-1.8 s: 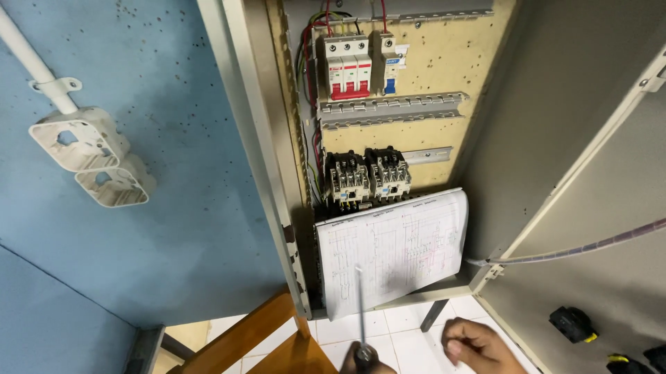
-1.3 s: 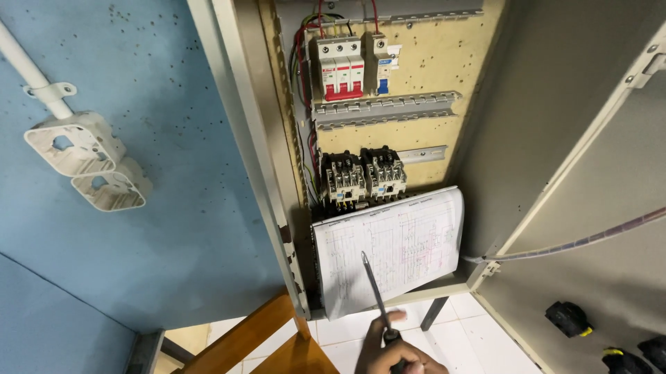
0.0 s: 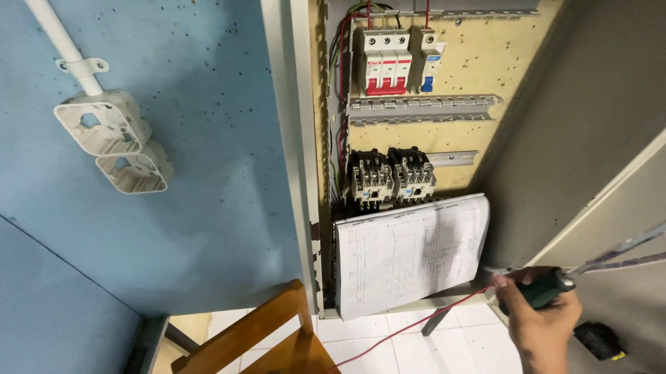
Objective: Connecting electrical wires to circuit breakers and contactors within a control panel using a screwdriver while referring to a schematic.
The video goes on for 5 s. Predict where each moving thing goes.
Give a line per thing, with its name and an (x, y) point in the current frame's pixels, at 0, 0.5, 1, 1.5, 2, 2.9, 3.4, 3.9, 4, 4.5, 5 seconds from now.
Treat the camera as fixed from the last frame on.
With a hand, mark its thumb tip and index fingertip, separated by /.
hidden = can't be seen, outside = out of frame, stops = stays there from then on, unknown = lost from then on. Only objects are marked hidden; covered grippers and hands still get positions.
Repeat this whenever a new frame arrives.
green-handled screwdriver: (562, 279) (450, 335) (431, 271) (435, 288) (441, 271) (434, 276) (437, 243) (423, 238) (422, 238) (416, 240) (407, 248)
red wire: (401, 331) (367, 332) (311, 247) (359, 236) (375, 232) (377, 227) (357, 220) (364, 224) (363, 225) (358, 223) (353, 225)
right hand: (502, 276)/(525, 288) (397, 323)/(422, 335) (438, 298)/(428, 275) (441, 313)/(437, 292) (448, 298)/(445, 274) (439, 301)/(439, 283) (453, 280)/(454, 245) (435, 274)/(442, 241) (435, 276)/(442, 241) (423, 282)/(436, 248) (412, 292)/(423, 255)

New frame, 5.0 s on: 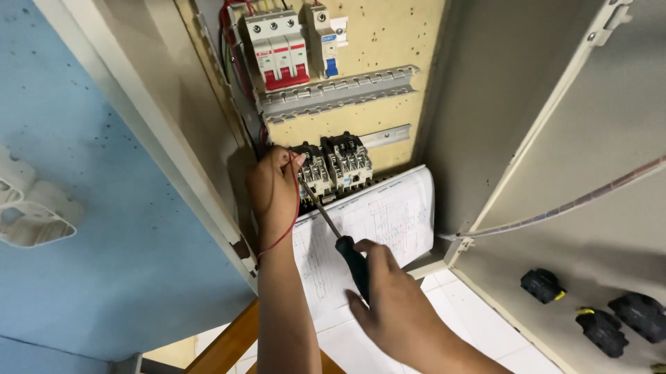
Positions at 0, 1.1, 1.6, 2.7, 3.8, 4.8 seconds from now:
green-handled screwdriver: (343, 243) (320, 230) (306, 246) (326, 236) (328, 243) (319, 248)
right hand: (355, 287)/(360, 247) (307, 273)/(308, 242) (312, 316)/(308, 300) (342, 313)/(333, 285) (353, 303)/(343, 291) (326, 328)/(309, 314)

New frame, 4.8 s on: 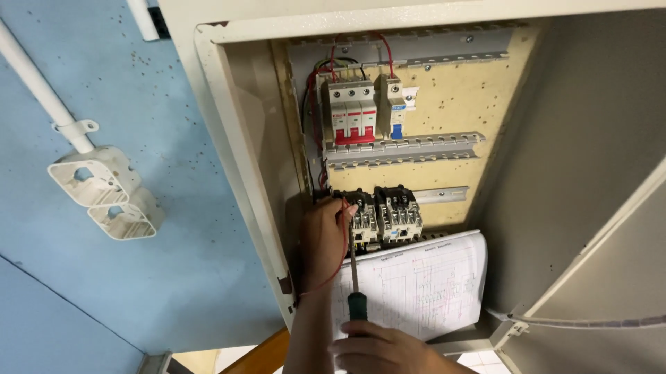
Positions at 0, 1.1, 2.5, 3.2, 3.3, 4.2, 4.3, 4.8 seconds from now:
green-handled screwdriver: (357, 298) (358, 286) (357, 290) (355, 293) (353, 295) (362, 294) (364, 294) (379, 287)
red wire: (340, 265) (341, 264) (345, 268) (346, 272) (346, 273) (325, 288) stops
left hand: (353, 205)/(340, 225) (353, 204)/(341, 225) (347, 207)/(345, 223) (349, 208)/(349, 216) (349, 207)/(349, 216) (344, 315)/(411, 324) (357, 318)/(384, 309) (382, 309)/(397, 300)
right hand: outside/(336, 364) (349, 366)/(349, 338) (354, 364)/(342, 343) (344, 364)/(352, 357) (337, 365)/(345, 345) (375, 356)/(385, 362) (359, 362)/(385, 364) (387, 341)/(408, 316)

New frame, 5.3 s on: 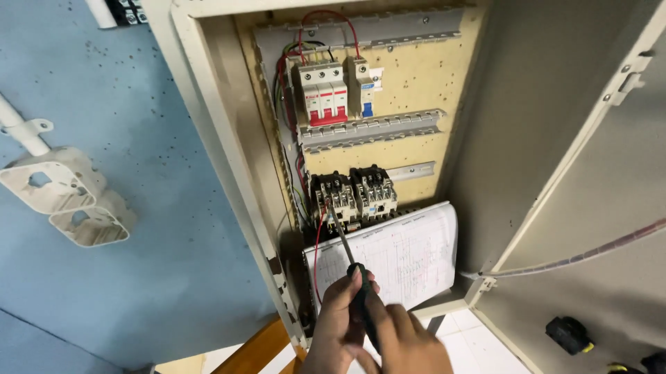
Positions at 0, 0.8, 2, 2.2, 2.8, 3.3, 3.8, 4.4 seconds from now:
left hand: (358, 267)/(368, 285) (351, 273)/(369, 267) (353, 271)/(366, 265) (361, 270)/(370, 268) (355, 269)/(368, 266) (360, 276)/(371, 268) (359, 271)/(370, 269) (354, 269)/(368, 263)
right hand: (358, 331)/(375, 285) (363, 333)/(384, 296) (350, 323)/(375, 292) (360, 318)/(389, 296) (350, 323)/(369, 286) (365, 309)/(372, 293) (367, 321)/(376, 295) (361, 311)/(378, 291)

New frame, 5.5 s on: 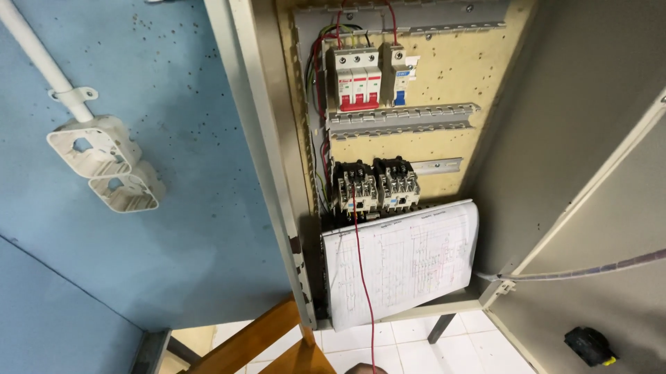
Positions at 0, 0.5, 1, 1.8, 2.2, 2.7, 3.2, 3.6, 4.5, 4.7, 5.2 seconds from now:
green-handled screwdriver: hidden hidden hidden (493, 152) (475, 185) (483, 219) (475, 221) (467, 220) (466, 203) stops
red wire: hidden (347, 284) (352, 286) (414, 85) (401, 104) (420, 134) (410, 146) (407, 148) (404, 145) (416, 142) (409, 142)

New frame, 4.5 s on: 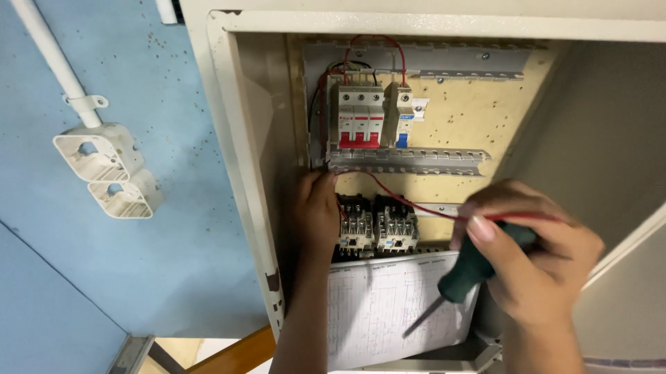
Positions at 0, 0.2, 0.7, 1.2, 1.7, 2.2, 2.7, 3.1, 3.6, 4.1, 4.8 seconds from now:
green-handled screwdriver: (450, 291) (454, 293) (454, 292) (432, 305) (430, 308) (409, 330) (425, 331) (415, 323) (428, 306) (441, 260) (448, 283)
red wire: (399, 197) (412, 197) (404, 195) (386, 205) (376, 199) (361, 220) (378, 218) (355, 232) (377, 218) (415, 188) (401, 212)
left hand: (335, 179)/(336, 172) (345, 176)/(348, 173) (348, 174)/(346, 170) (343, 180)/(347, 173) (342, 178)/(345, 169) (339, 163)/(339, 162) (332, 159)/(329, 156) (336, 167)/(339, 160) (337, 170)/(338, 162) (348, 167)/(349, 166) (362, 177)/(358, 162)
right hand: (472, 222)/(469, 215) (478, 221)/(476, 216) (466, 223)/(465, 220) (428, 244)/(426, 243) (425, 237)/(419, 239) (404, 271)/(401, 276) (444, 266)/(435, 264) (425, 256)/(422, 261) (457, 239)/(452, 242) (495, 200)/(493, 213) (475, 209)/(470, 221)

